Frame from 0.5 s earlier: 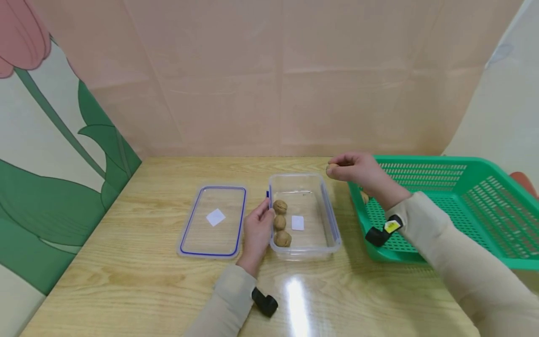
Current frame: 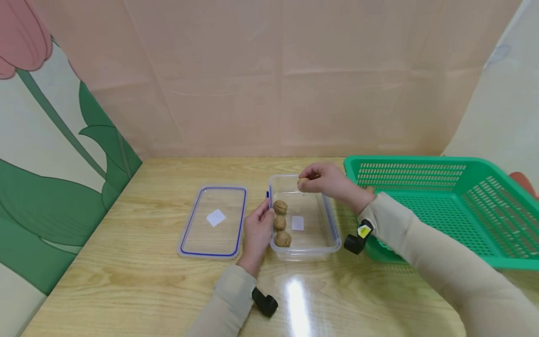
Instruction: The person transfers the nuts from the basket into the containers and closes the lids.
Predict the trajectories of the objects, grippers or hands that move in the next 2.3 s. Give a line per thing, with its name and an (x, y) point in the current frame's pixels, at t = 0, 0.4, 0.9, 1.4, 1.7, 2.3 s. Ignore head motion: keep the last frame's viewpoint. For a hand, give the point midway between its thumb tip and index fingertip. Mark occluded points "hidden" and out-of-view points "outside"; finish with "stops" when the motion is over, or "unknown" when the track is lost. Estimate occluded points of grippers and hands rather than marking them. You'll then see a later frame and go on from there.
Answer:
brown walnut: (302, 183) (288, 192) (280, 202) (279, 207) (279, 208) (281, 215)
right hand: (309, 183) (295, 192) (288, 202) (286, 208) (285, 208) (310, 161)

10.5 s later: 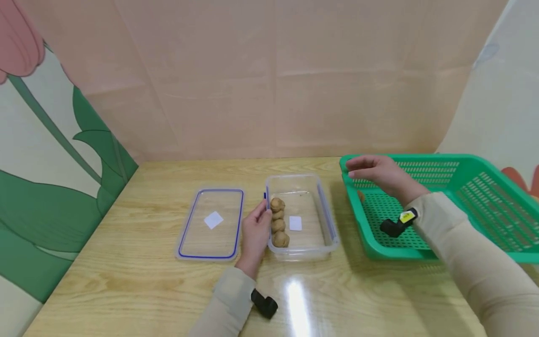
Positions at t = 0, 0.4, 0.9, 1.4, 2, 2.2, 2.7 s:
brown walnut: (361, 197) (361, 197) (361, 197) (360, 195) (361, 184) (366, 174) hidden
right hand: (358, 170) (366, 179) (368, 191) (365, 196) (367, 183) (372, 173) (372, 168)

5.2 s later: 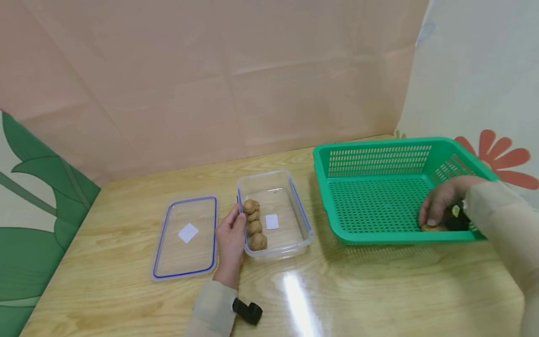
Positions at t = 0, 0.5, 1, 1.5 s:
brown walnut: (435, 227) (435, 227) (421, 228) hidden

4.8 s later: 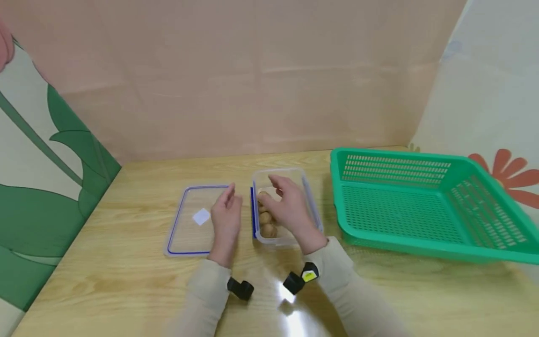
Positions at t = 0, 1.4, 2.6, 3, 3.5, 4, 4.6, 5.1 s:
clear plastic lid with blue seal: (200, 220) (184, 225) (275, 183) (287, 166) (295, 163) (296, 171) (286, 176) (276, 188)
left hand: (245, 188) (162, 216) (248, 178) (259, 169) (263, 177) (254, 180) (256, 183) (252, 201)
right hand: (273, 187) (230, 207) (320, 171) (335, 165) (348, 164) (342, 172) (329, 179) (320, 193)

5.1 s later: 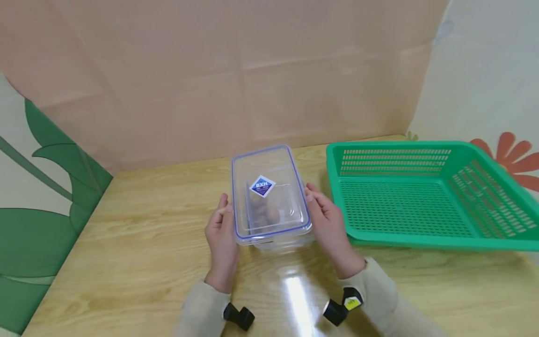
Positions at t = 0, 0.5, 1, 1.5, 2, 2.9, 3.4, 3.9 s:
clear plastic lid with blue seal: (268, 193) (273, 198) (277, 202) (277, 203) (276, 203) (275, 204) (275, 204) hidden
left hand: (244, 208) (253, 208) (256, 210) (257, 212) (257, 215) (251, 208) (252, 210) unknown
right hand: (315, 193) (318, 201) stops

